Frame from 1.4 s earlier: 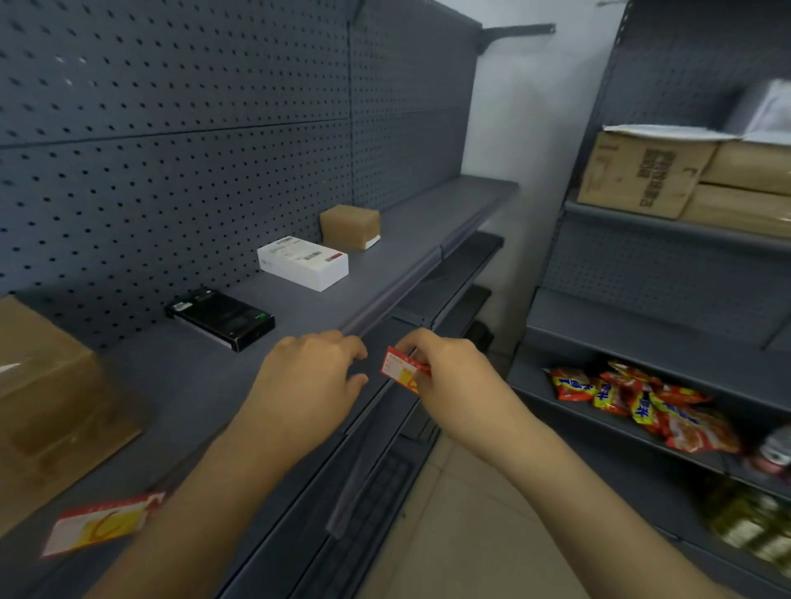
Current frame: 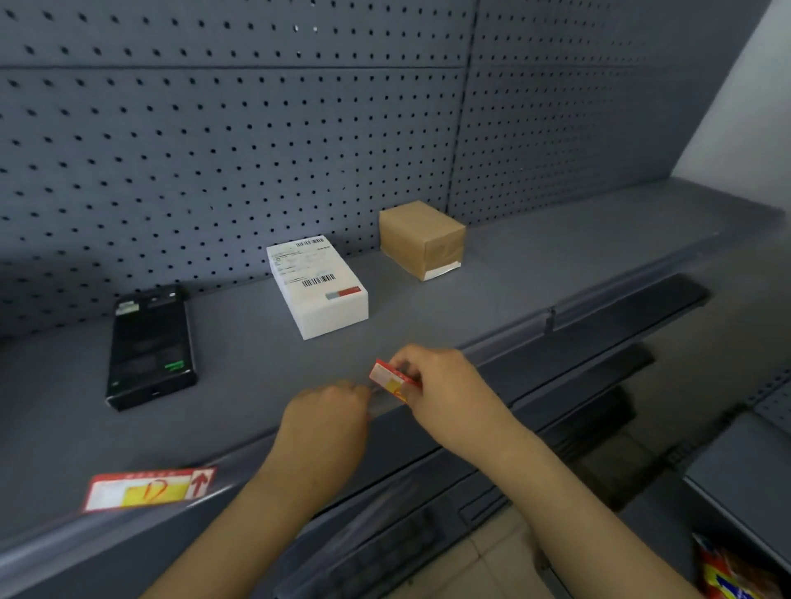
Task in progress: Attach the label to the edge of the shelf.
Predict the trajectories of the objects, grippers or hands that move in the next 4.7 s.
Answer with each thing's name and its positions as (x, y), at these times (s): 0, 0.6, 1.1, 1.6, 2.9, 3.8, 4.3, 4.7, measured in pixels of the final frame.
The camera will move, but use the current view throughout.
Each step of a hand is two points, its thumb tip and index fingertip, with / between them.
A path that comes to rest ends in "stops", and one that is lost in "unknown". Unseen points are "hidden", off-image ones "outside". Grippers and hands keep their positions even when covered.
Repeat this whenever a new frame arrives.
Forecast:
red and yellow label marked E: (394, 382) (408, 367) (375, 363) (372, 382) hidden hidden hidden hidden
left hand: (358, 402)/(365, 396) (354, 446)/(364, 427) (360, 414)/(368, 384) (353, 426)/(368, 410) unknown
right hand: (405, 381)/(389, 374) (413, 364)/(402, 352) (384, 353)/(374, 342) (373, 379)/(366, 362) unknown

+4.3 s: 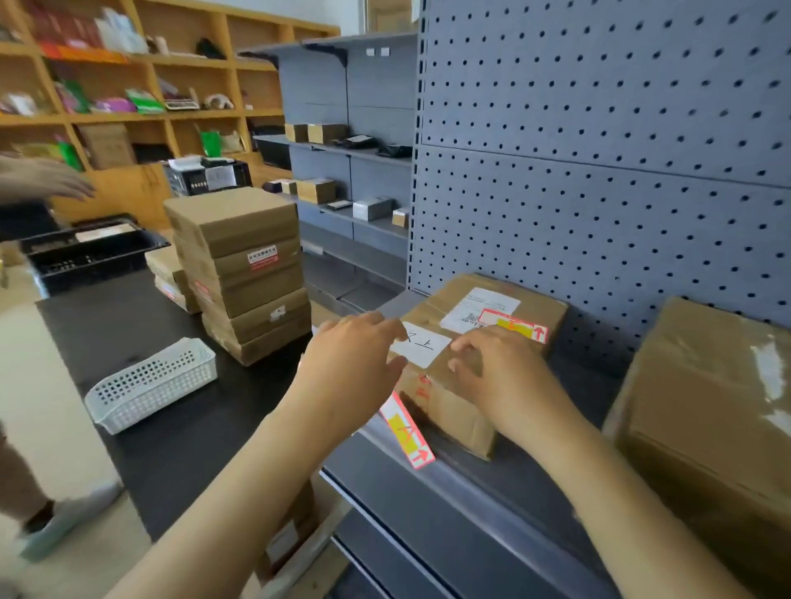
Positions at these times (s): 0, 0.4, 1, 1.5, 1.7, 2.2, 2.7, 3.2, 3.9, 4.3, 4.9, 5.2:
red and yellow label marked F: (514, 326) (510, 322) (504, 317) (500, 320) (497, 319) outside hidden hidden hidden hidden hidden hidden
left hand: (407, 349)/(408, 328) (434, 303)/(439, 289) (449, 294)/(456, 287) (443, 294)/(452, 287) (459, 297)/(470, 284) (702, 394)/(738, 361) unknown
right hand: (452, 354)/(451, 344) (482, 312)/(483, 302) (503, 317)/(513, 308) (502, 323)/(502, 305) (498, 318)/(496, 306) outside unknown

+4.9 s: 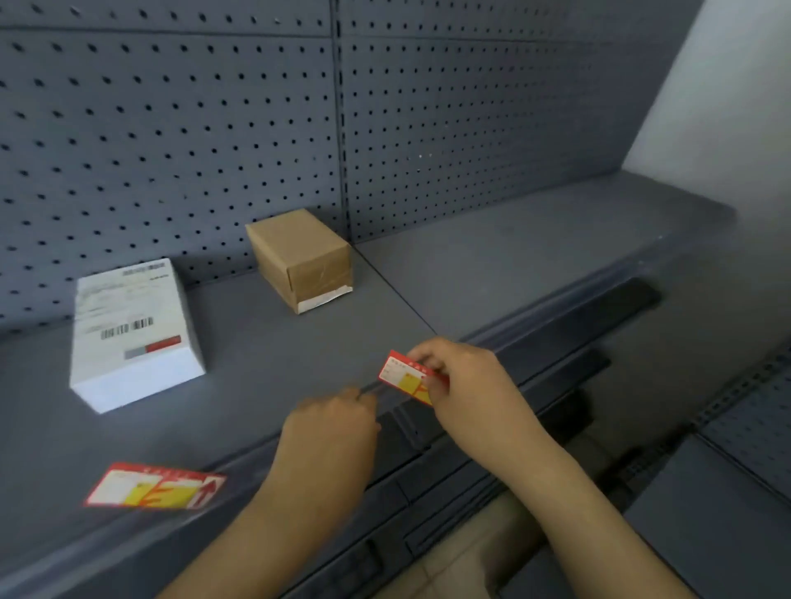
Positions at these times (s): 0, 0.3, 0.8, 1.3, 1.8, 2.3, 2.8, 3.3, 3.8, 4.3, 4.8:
red and yellow label marked E: (156, 489) (156, 489) (156, 489) (156, 489) (156, 489) (156, 489) (156, 489) (156, 489) (156, 489) (165, 494) (170, 508)
red and yellow label marked F: (412, 379) (411, 372) (376, 368) (373, 379) (372, 385) (374, 385) (378, 385) (378, 384) (385, 385) stops
left hand: (376, 425)/(372, 409) (366, 418)/(369, 398) (361, 425)/(373, 406) (363, 424)/(373, 394) (366, 433)/(373, 379) (352, 412)/(352, 381) (339, 419)/(329, 387) (303, 443)/(298, 413) (124, 534)/(143, 479) (105, 494)/(129, 446) (88, 528)/(115, 517)
right hand: (427, 381)/(405, 365) (428, 370)/(416, 361) (391, 357)/(383, 342) (388, 370)/(379, 364) (387, 377)/(381, 371) (397, 366)/(386, 353) (405, 369)/(395, 358) (397, 380)/(386, 375) (272, 461)/(259, 443) (175, 506)/(174, 463) (198, 493)/(185, 477)

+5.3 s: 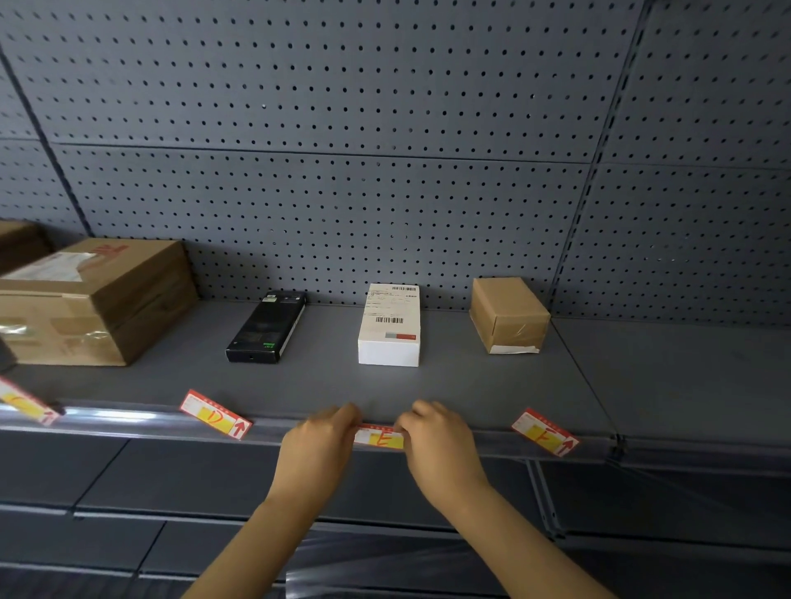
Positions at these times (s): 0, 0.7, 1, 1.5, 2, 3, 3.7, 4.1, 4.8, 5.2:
red and yellow label marked F: (545, 432) (545, 432) (545, 432) (531, 427) (541, 439) (525, 449) (524, 449) (532, 449) (546, 449) (546, 449)
left hand: (350, 426)/(355, 426) (341, 449)/(349, 446) (355, 449)/(366, 444) (500, 422)/(512, 404) (529, 413)/(535, 421) (505, 436)/(527, 428) (501, 442)/(529, 428) (466, 432)/(491, 419) (207, 395)/(234, 374) (174, 393)/(191, 393)
right hand: (409, 428)/(396, 416) (409, 438)/(391, 422) (421, 433)/(411, 420) (548, 437)/(534, 428) (572, 435)/(559, 427) (559, 441)/(541, 435) (563, 443)/(543, 432) (525, 437)/(505, 431) (286, 411)/(276, 407) (229, 422)/(233, 413)

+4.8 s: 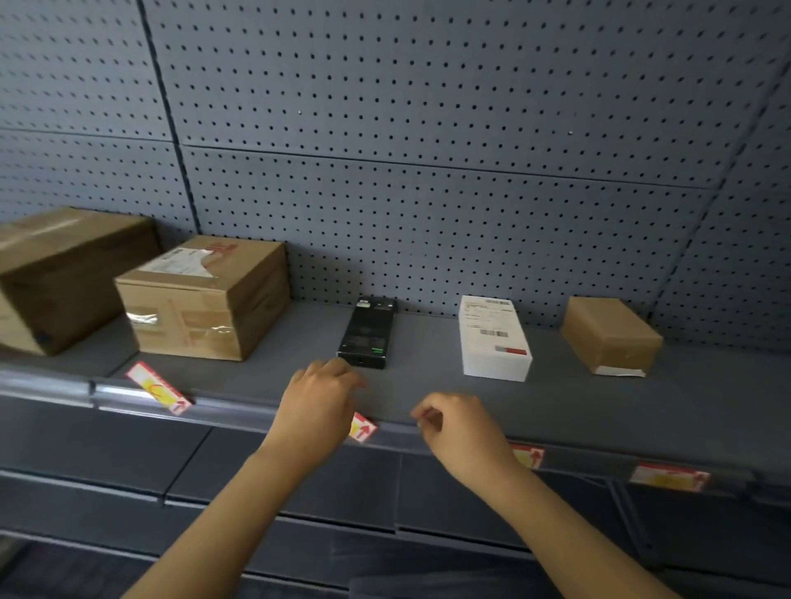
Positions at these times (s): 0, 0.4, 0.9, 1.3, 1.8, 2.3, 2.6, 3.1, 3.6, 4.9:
red and yellow label marked D: (358, 426) (341, 419) (345, 431) (347, 434) (350, 434) (389, 439) stops
red and yellow label marked C: (158, 387) (158, 387) (158, 387) (158, 387) (158, 387) (158, 387) (165, 392) (164, 398) (160, 407) (174, 409)
left hand: (347, 396)/(369, 377) (312, 392)/(325, 392) (310, 407)/(323, 412) (304, 415)/(315, 418) (302, 418)/(319, 411) (225, 422)/(249, 405) (138, 391)/(160, 369) (110, 385)/(132, 378) (103, 410)/(121, 405) outside
right hand: (422, 418)/(411, 412) (360, 424)/(361, 415) (362, 423)/(361, 420) (367, 424)/(359, 423) (361, 420)/(354, 418) (280, 402)/(278, 399) (187, 400)/(190, 395) (174, 396)/(171, 392) (172, 399)/(167, 396) (15, 374)/(9, 372)

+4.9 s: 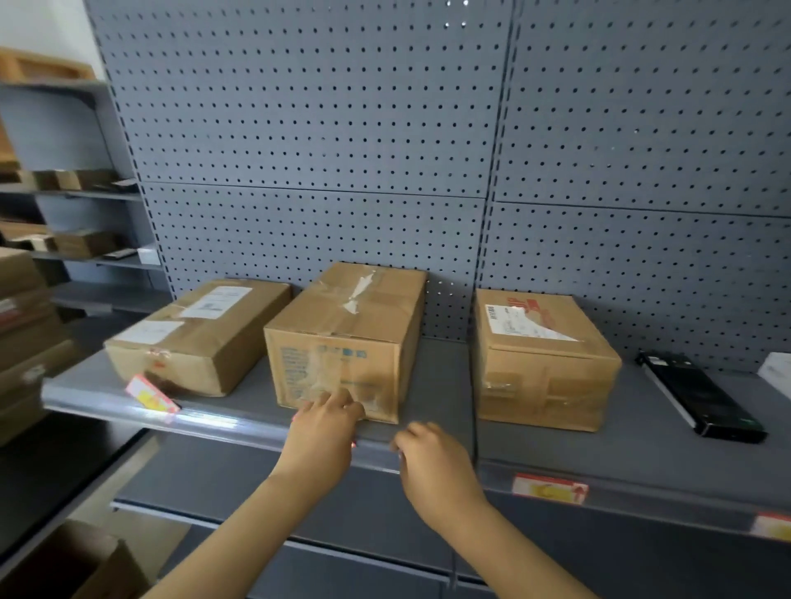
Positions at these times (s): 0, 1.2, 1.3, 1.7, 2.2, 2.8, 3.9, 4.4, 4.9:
red and yellow label marked A: (152, 395) (152, 395) (152, 395) (152, 395) (152, 395) (150, 403) (140, 411) (142, 416) (145, 417)
left hand: (344, 427)/(362, 410) (294, 427)/(304, 428) (296, 425)/(308, 425) (267, 486)/(287, 467) (267, 427)/(282, 411) (127, 387)/(151, 368) (111, 390)/(125, 394) (108, 404)/(129, 395) (111, 402)/(131, 397)
right hand: (414, 451)/(396, 447) (342, 438)/(330, 430) (347, 436)/(330, 427) (343, 441)/(329, 441) (313, 434)/(314, 422) (179, 408)/(184, 398) (158, 400)/(151, 396) (162, 408)/(157, 401) (165, 411)/(163, 403)

